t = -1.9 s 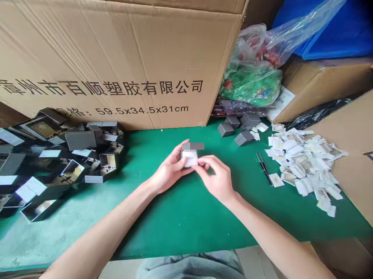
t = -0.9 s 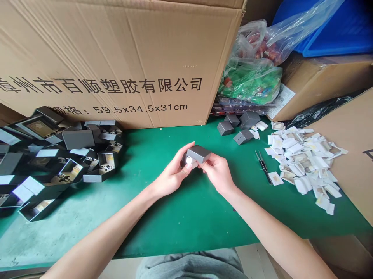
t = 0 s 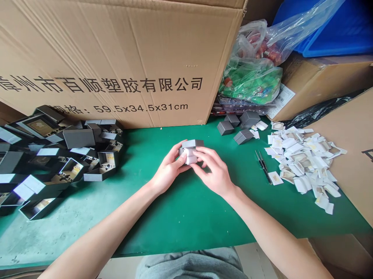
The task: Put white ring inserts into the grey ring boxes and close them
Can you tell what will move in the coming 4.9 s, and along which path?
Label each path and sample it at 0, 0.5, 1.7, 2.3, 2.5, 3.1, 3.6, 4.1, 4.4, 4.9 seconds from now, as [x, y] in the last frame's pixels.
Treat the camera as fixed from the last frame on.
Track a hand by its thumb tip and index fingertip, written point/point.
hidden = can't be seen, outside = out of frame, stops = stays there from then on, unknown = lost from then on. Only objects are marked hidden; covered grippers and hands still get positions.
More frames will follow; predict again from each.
left hand: [188, 152]/[189, 141] [193, 156]/[193, 145] [187, 156]/[191, 152] [187, 153]/[190, 144] [187, 153]/[190, 147] [190, 154]/[189, 152] [188, 152]/[186, 148] [189, 157]/[189, 145] [192, 159]/[191, 146] [191, 158]/[193, 145]
right hand: [196, 165]/[192, 153] [198, 166]/[188, 157] [197, 167]/[184, 157] [199, 165]/[191, 159] [199, 163]/[193, 161] [198, 164]/[193, 161] [197, 164]/[193, 157] [195, 162]/[193, 164] [195, 159]/[194, 160] [196, 159]/[196, 157]

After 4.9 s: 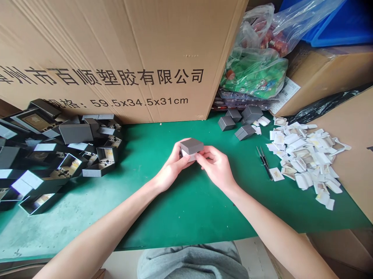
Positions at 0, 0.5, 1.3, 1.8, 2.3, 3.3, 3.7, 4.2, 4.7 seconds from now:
grey hinged ring box: [191, 148] [194, 149] [196, 153] [192, 153] [192, 153] [191, 151] [190, 154] [191, 150] [195, 150]
left hand: [190, 153]/[193, 140] [196, 160]/[194, 140] [195, 159]/[196, 144] [196, 159]/[195, 147] [193, 155]/[197, 146] [194, 153]/[195, 146] [196, 158]/[194, 148] [193, 154]/[193, 147] [193, 155]/[193, 145]
right hand: [196, 155]/[196, 152] [199, 152]/[197, 151] [198, 157]/[197, 154] [198, 156]/[197, 154] [198, 154]/[198, 152] [194, 156]/[191, 154] [195, 156]/[193, 150] [195, 152]/[193, 147] [195, 154]/[189, 146]

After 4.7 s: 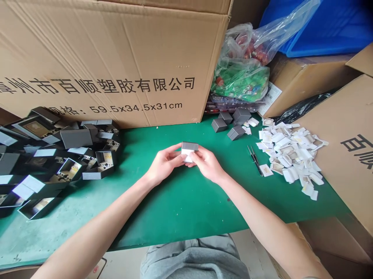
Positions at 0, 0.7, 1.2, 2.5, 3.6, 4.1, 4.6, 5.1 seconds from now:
grey hinged ring box: [189, 150] [187, 151] [186, 148] [182, 150] [189, 153] [189, 154] [190, 156] [191, 157]
white square lid pad: [266, 170] [266, 170] [266, 170] [192, 144] [189, 150] [190, 150] stops
left hand: [188, 155]/[188, 146] [188, 153]/[189, 148] [188, 152]/[186, 147] [185, 155]/[184, 142] [191, 167]/[187, 142] [192, 169]/[189, 144] [192, 171]/[189, 147] [192, 173]/[190, 147]
right hand: [190, 153]/[184, 147] [187, 159]/[182, 148] [257, 140]/[253, 137] [193, 147]/[197, 142] [199, 153]/[190, 149] [197, 152]/[189, 148] [197, 150]/[190, 141] [197, 150]/[192, 145]

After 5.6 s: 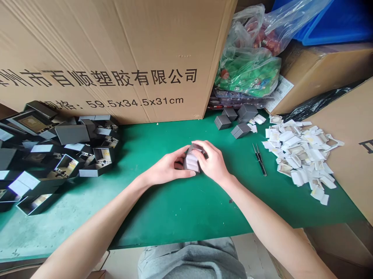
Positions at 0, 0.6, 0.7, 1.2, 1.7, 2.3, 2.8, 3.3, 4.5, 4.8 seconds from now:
grey hinged ring box: [194, 157] [190, 151] [189, 150] [188, 150] [192, 153] [189, 152] [188, 152] [190, 152] [268, 140] [268, 140]
white ring insert: [192, 163] [189, 157] [188, 156] [188, 156] [192, 161] [191, 159] [190, 158] [191, 160] hidden hidden
left hand: [194, 174]/[194, 147] [193, 168]/[188, 144] [193, 167]/[187, 143] [194, 167]/[187, 143] [196, 170]/[190, 147] [196, 167]/[188, 145] [196, 167]/[189, 144] [197, 170]/[189, 139] [83, 180]/[80, 165] [100, 180]/[102, 167]
right hand: [195, 150]/[191, 144] [200, 147]/[202, 139] [199, 146]/[198, 148] [194, 150]/[193, 151] [193, 151]/[194, 153] [194, 151]/[198, 155] [194, 152]/[193, 153] [196, 155]/[191, 154] [327, 133]/[325, 134] [302, 135]/[303, 128]

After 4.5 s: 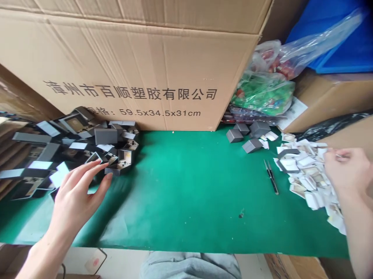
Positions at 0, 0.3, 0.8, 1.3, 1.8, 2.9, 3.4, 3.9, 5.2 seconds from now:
grey hinged ring box: [121, 161] [126, 161] [152, 161] [149, 163] [169, 163] [192, 159] [193, 163] [193, 159] [194, 154]
white ring insert: hidden hidden hidden hidden hidden [207, 162] [201, 170] [198, 162] [198, 161]
left hand: [113, 175]/[114, 162] [126, 177]/[130, 166] [153, 176]/[152, 172] [153, 177]/[147, 174] [167, 179]/[171, 173] [198, 175]/[190, 143] [200, 182]/[195, 146] [196, 172]/[193, 145] [197, 151]/[198, 148]
right hand: [351, 156]/[348, 156] [322, 155]/[323, 148] [289, 159]/[292, 155] [323, 161]/[330, 152] [286, 166]/[286, 160] [214, 158]/[212, 155] [203, 167]/[204, 164] [199, 172]/[201, 160] [202, 169]/[201, 157]

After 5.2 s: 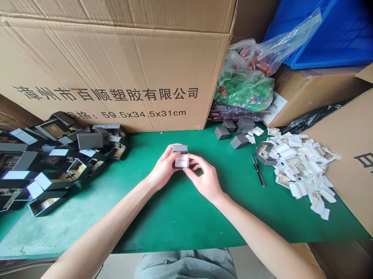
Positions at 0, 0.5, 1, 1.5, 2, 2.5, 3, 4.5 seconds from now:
grey hinged ring box: [180, 154] [172, 154] [173, 154] [173, 156] [177, 155] [181, 157] [183, 159] [183, 163]
white ring insert: [181, 161] [203, 149] [235, 154] stops
white ring insert: hidden hidden hidden [253, 135] [183, 166] [184, 163] [180, 163] [181, 164]
left hand: [180, 151]/[182, 148] [174, 150]/[176, 146] [173, 150]/[176, 146] [169, 147]/[176, 148] [169, 148]/[180, 148] [185, 168]/[183, 147] [185, 166]/[185, 150] [182, 167]/[186, 155]
right hand: [186, 169]/[186, 156] [203, 159]/[202, 147] [255, 144]/[249, 137] [257, 137]/[253, 132] [189, 158]/[188, 157] [190, 164]/[188, 159] [190, 165]/[183, 161] [187, 165]/[184, 167]

